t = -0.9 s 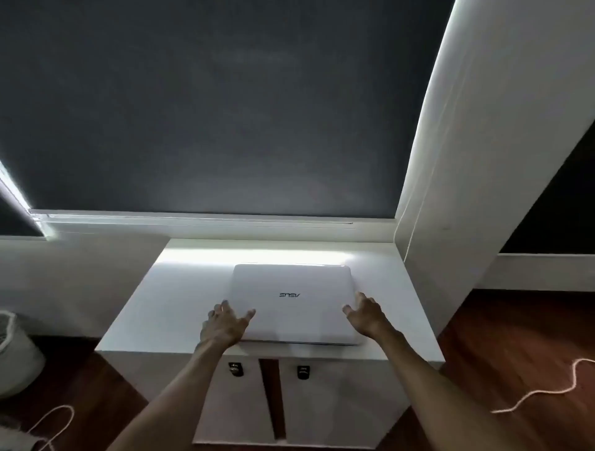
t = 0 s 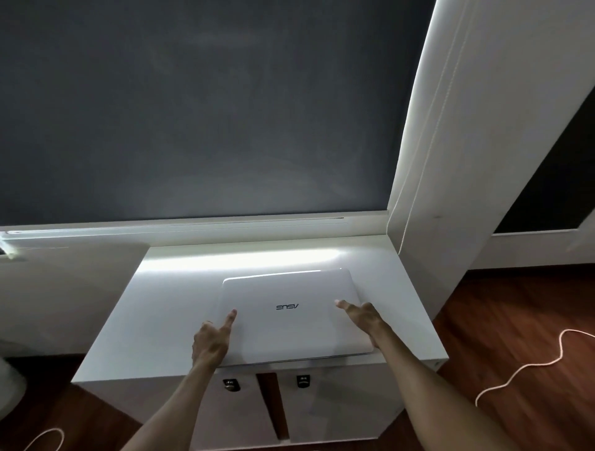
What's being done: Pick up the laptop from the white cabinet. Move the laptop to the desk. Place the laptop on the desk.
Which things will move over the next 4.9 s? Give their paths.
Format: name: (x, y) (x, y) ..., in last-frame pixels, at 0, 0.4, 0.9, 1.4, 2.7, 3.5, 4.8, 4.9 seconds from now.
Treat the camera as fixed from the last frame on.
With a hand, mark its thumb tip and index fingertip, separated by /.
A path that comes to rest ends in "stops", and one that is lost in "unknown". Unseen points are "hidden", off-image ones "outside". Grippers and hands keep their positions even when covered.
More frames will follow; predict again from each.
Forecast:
white ASUS laptop: (291, 315) (299, 291) (313, 247) (462, 265) outside outside outside outside
left hand: (234, 310)/(220, 334) (242, 287)/(225, 306) (240, 228)/(231, 244) (387, 229)/(365, 238) outside outside outside outside
right hand: (335, 300)/(354, 312) (348, 276)/(368, 288) (383, 233)/(397, 244) (565, 271)/(580, 285) unknown

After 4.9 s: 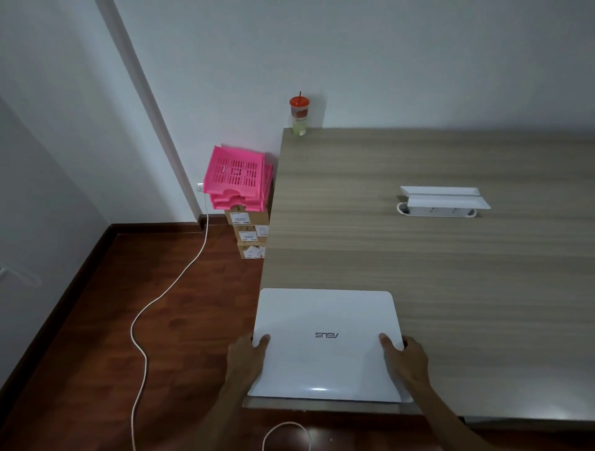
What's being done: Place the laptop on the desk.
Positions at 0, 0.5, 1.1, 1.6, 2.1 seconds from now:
left hand: (267, 334)/(261, 341) (278, 355)/(259, 345) (295, 388)/(254, 335) (298, 388)/(256, 338) (304, 378)/(272, 330)
right hand: (381, 335)/(390, 343) (382, 347)/(392, 346) (398, 350)/(390, 337) (396, 352)/(389, 339) (387, 364)/(393, 331)

